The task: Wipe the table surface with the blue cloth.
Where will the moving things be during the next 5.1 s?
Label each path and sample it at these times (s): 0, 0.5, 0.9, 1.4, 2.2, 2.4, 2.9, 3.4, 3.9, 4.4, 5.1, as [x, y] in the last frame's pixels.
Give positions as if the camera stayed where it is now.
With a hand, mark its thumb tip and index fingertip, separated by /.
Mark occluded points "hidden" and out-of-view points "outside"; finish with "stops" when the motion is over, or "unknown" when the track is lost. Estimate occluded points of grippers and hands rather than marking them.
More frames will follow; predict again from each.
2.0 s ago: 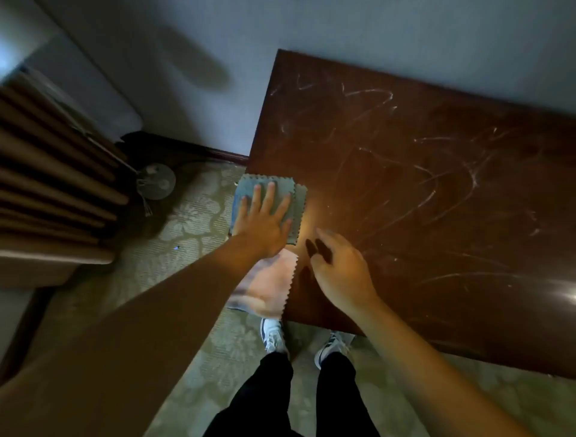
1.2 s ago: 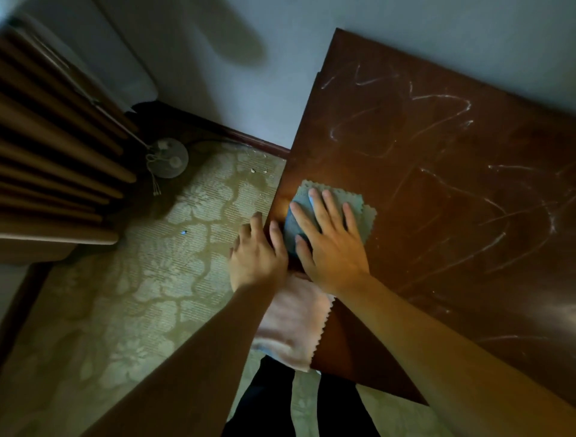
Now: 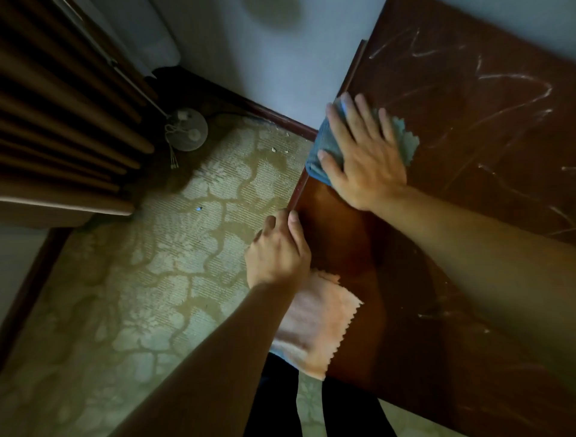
blue cloth with zigzag edges: [360, 148] [356, 207] [368, 194] [377, 130] [386, 141] [385, 123] [390, 119] [408, 74] [432, 77] [457, 57] [456, 110]
left hand: [292, 213]/[291, 218] [304, 213]/[294, 212] [305, 213]/[293, 218] [307, 215]/[290, 215] [322, 137]/[316, 146] [323, 129]/[317, 143] [329, 130]/[320, 147] [328, 129]/[320, 150] [327, 129]/[317, 148] stops
right hand: [322, 152]/[334, 106] [317, 217]/[317, 171] [328, 200]/[341, 155] [336, 129]/[353, 86] [348, 152]/[352, 110] [348, 136]/[344, 94] [354, 134]/[352, 90] [374, 71]/[378, 35] [394, 76]/[401, 40] [422, 53]/[432, 17] [421, 108]/[434, 69]

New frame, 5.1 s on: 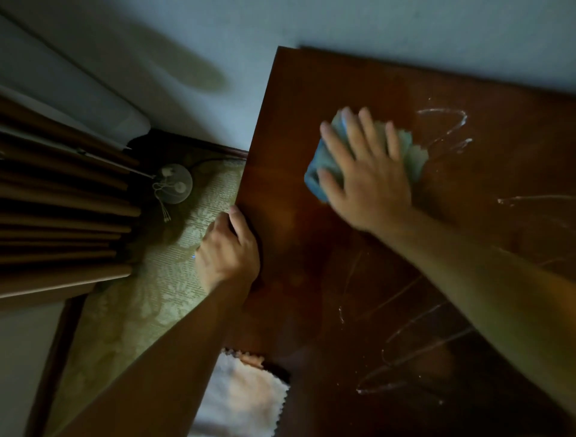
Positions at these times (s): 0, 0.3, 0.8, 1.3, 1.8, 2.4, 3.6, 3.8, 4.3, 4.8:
blue cloth with zigzag edges: [363, 160] [371, 157] [344, 258] [325, 304] [355, 291] [401, 249] [466, 156] [482, 153] [528, 144] [435, 114]
left hand: [229, 206]/[236, 216] [230, 205]/[235, 214] [233, 205]/[235, 212] [231, 207]/[226, 206] [310, 221]/[301, 190] [341, 210]/[334, 173] stops
right hand: [323, 166]/[332, 122] [327, 166]/[330, 124] [301, 265]/[303, 218] [281, 311]/[288, 263] [313, 288]/[343, 244] [358, 244]/[388, 198] [432, 137]/[475, 105] [451, 125]/[501, 98] [501, 111]/[555, 87] [399, 104]/[433, 65]

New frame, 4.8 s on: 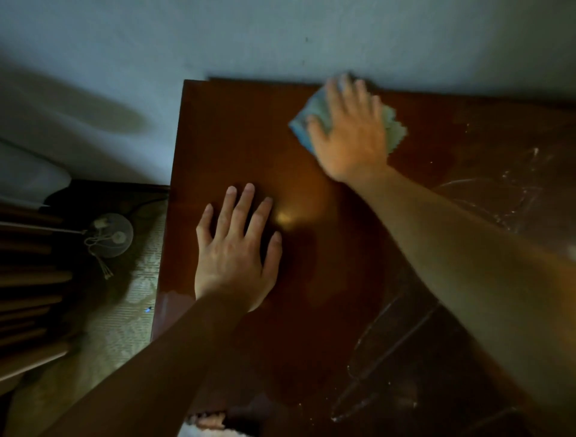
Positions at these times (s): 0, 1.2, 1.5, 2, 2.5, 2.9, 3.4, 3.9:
blue cloth with zigzag edges: [347, 124] [382, 187] [350, 221] [352, 258] [412, 270] [419, 312] [389, 362] [358, 388]
left hand: [275, 231]/[263, 198] [273, 231]/[261, 197] [274, 232]/[261, 197] [275, 232]/[261, 196] [279, 235]/[264, 195] [293, 270]/[289, 224] [303, 304]/[303, 263] [304, 304]/[304, 261]
right hand: [312, 119]/[334, 82] [348, 182]/[363, 142] [316, 213]/[342, 178] [319, 244]/[350, 210] [379, 251]/[416, 220] [382, 296]/[411, 258] [347, 354]/[370, 307] [312, 381]/[341, 331]

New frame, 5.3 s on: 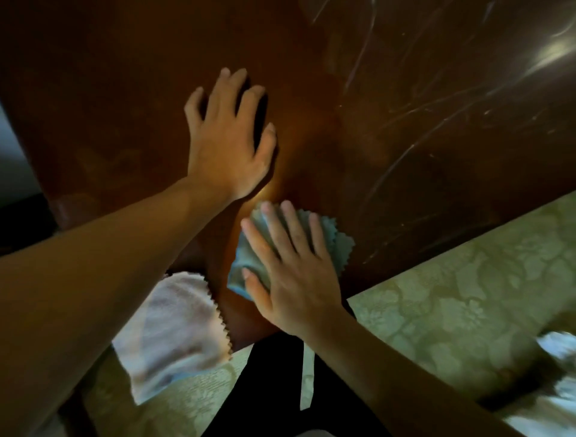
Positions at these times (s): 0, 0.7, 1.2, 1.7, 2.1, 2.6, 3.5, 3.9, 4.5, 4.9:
blue cloth with zigzag edges: [288, 252] [382, 212] [343, 203] [326, 175] [391, 130] [413, 94] [351, 72] [318, 64] [313, 34] [316, 61]
left hand: [269, 122]/[254, 86] [281, 113]/[266, 79] [279, 108]/[266, 80] [278, 109]/[265, 81] [277, 107]/[266, 81] [275, 104]/[265, 80] [280, 101]/[267, 81] [274, 104]/[262, 82] outside outside
right hand: [247, 270]/[250, 220] [339, 210]/[369, 162] [304, 206]/[328, 156] [284, 180]/[308, 135] [352, 117]/[392, 80] [376, 80]/[418, 41] [312, 67]/[336, 19] [276, 62]/[297, 16] [272, 38]/outside [279, 78]/[287, 30]

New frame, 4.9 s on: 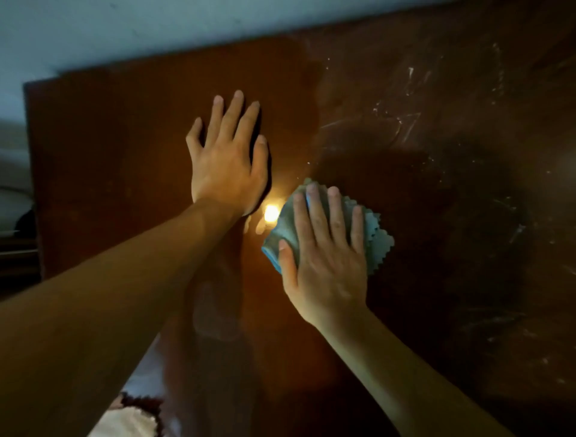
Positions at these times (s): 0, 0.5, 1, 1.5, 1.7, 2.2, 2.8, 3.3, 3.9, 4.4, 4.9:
blue cloth with zigzag edges: [326, 234] [333, 203] [331, 177] [343, 137] [383, 115] [363, 91] [403, 52] [339, 69] [428, 74] [447, 75] [392, 79]
left hand: [259, 134]/[249, 101] [262, 135]/[250, 103] [263, 134]/[252, 102] [263, 136]/[251, 103] [263, 137]/[252, 103] [264, 138]/[252, 104] [267, 139]/[254, 106] [267, 139]/[255, 104] [362, 148]/[345, 114] [366, 151]/[344, 119] [364, 151]/[341, 119]
right hand: [285, 241]/[306, 196] [291, 212]/[310, 165] [288, 178]/[314, 135] [300, 132]/[332, 93] [341, 113]/[367, 73] [322, 92]/[338, 52] [363, 49]/[382, 13] [302, 72]/[308, 32] [393, 79]/[394, 40] [411, 82]/[421, 39] [356, 88]/[360, 42]

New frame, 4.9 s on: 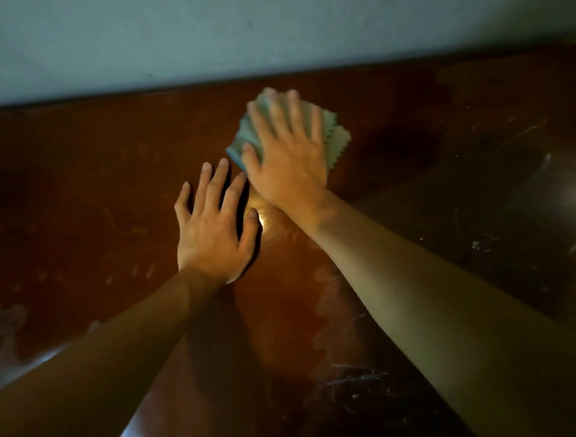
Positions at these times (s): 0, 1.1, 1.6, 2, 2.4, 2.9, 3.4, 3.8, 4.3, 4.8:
blue cloth with zigzag edges: [287, 139] [327, 213] [325, 223] [393, 213] [321, 280] [316, 328] [325, 352] [362, 369] [386, 398] outside
left hand: [251, 207]/[238, 172] [251, 207]/[237, 171] [252, 206]/[237, 170] [251, 206]/[238, 170] [250, 208]/[238, 171] [254, 209]/[241, 169] [307, 287]/[318, 250] [317, 303]/[326, 264] stops
right hand: [247, 147]/[256, 103] [288, 219]/[301, 178] [287, 225]/[305, 185] [353, 210]/[378, 173] [280, 280]/[296, 237] [274, 325]/[294, 285] [283, 345]/[309, 309] [326, 351]/[365, 320] [354, 373]/[394, 347] [357, 409]/[400, 384]

